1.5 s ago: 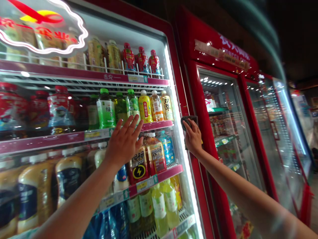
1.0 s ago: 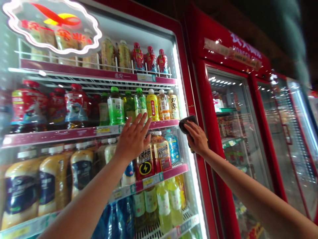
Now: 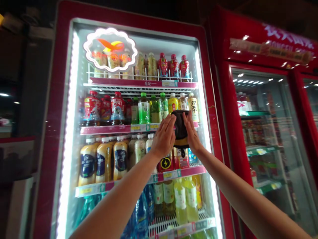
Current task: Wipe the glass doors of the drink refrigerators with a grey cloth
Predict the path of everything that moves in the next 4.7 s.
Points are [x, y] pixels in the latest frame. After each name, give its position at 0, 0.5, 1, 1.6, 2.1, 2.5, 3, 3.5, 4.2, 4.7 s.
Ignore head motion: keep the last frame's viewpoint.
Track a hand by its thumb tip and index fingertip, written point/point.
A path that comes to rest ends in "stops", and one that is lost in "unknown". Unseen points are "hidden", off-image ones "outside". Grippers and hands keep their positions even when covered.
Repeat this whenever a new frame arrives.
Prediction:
grey cleaning cloth: [180, 126] [181, 119] [161, 118] [144, 131] [133, 140] [126, 137] [110, 145] [100, 135] [92, 158] [51, 164]
left hand: [172, 132]/[176, 116] [187, 131]/[189, 119] [172, 130]/[171, 114] [161, 140]/[156, 125] [150, 148]/[140, 133] [145, 147]/[135, 132] [130, 154]/[123, 138] [120, 144]/[111, 129] [113, 165]/[103, 148] [72, 158]/[58, 147]

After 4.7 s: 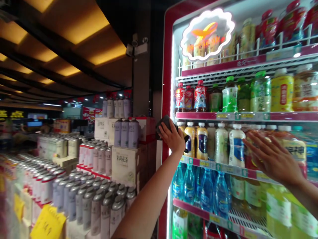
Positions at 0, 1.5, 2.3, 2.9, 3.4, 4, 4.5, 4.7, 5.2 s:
grey cleaning cloth: [167, 129] [175, 131] [176, 113] [191, 118] [198, 111] [222, 119] [230, 120] [237, 135] [262, 136]
left hand: [177, 128]/[169, 119] [185, 138]/[179, 126] [189, 120]/[183, 109] [202, 130]/[196, 115] [209, 124]/[207, 108] [230, 132]/[232, 115] [238, 133]/[241, 116] [239, 148]/[249, 133] [260, 151]/[278, 138]
right hand: [250, 154]/[245, 140] [250, 155]/[246, 141] [250, 152]/[243, 139] [250, 151]/[243, 138] [249, 150]/[242, 136] [250, 150]/[247, 134] [269, 152]/[263, 135] [309, 158]/[311, 141] [317, 162]/[316, 145]

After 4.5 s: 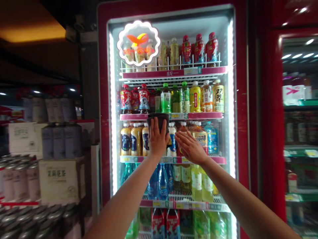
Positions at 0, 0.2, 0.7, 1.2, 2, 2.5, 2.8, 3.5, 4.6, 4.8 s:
grey cleaning cloth: [158, 124] [165, 136] [180, 135] [185, 135] [198, 122] [220, 127] [233, 142] [242, 121] [223, 134] [225, 152]
left hand: [166, 134]/[164, 121] [167, 146]/[171, 134] [180, 147]/[186, 136] [186, 148]/[193, 136] [202, 136]/[208, 122] [221, 141]/[232, 129] [233, 152]/[244, 144] [246, 136]/[255, 122] [228, 150]/[235, 137] [226, 161]/[235, 150]
right hand: [182, 147]/[175, 135] [202, 147]/[197, 137] [207, 149]/[202, 139] [208, 149]/[202, 139] [233, 149]/[223, 140] [247, 150]/[236, 141] [258, 154]/[249, 141] [274, 152]/[264, 137] [271, 161]/[260, 147] [264, 160]/[253, 148]

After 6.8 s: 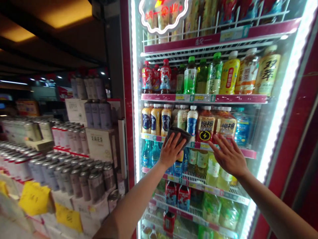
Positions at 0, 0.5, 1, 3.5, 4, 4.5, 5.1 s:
grey cleaning cloth: [177, 139] [160, 138] [136, 133] [126, 152] [136, 147] [142, 141] [142, 145]
left hand: [179, 149]/[183, 139] [166, 146]/[164, 134] [145, 135]/[135, 126] [133, 162]/[128, 149] [145, 152]/[135, 142] [150, 149]/[145, 137] [151, 150]/[147, 140]

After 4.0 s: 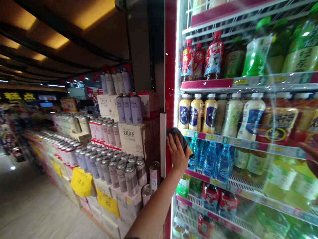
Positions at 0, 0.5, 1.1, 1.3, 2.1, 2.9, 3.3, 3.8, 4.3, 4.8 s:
grey cleaning cloth: [177, 140] [184, 134] [184, 139] [186, 126] [214, 145] [241, 126] [217, 126] [243, 132] [288, 140] outside
left hand: [187, 146]/[176, 134] [193, 143]/[188, 130] [194, 145]/[189, 132] [197, 132]/[189, 120] [219, 157]/[226, 145] [249, 140]/[255, 122] [226, 137]/[224, 121] [252, 145]/[257, 128] [287, 154]/[317, 139] outside

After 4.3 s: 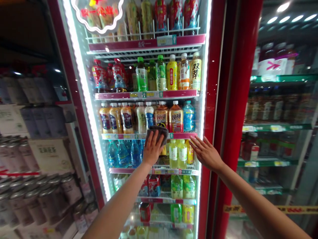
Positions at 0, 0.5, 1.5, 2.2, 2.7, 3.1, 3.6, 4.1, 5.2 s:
grey cleaning cloth: [158, 136] [181, 143] [209, 146] [199, 140] [173, 144] [160, 148] [142, 152] [140, 146] [116, 165]
left hand: [162, 144]/[164, 134] [178, 153]/[189, 148] [202, 153]/[214, 151] [196, 152]/[206, 144] [180, 154]/[181, 142] [168, 156]/[166, 145] [152, 158]/[146, 148] [149, 154]/[144, 144] [127, 164]/[114, 158]
right hand: [196, 151]/[187, 141] [205, 153]/[198, 141] [226, 169]/[216, 156] [226, 173]/[217, 159] [220, 169]/[213, 156] [206, 169]/[200, 156] [189, 167]/[182, 157] [173, 162]/[164, 155] [172, 163]/[163, 158]

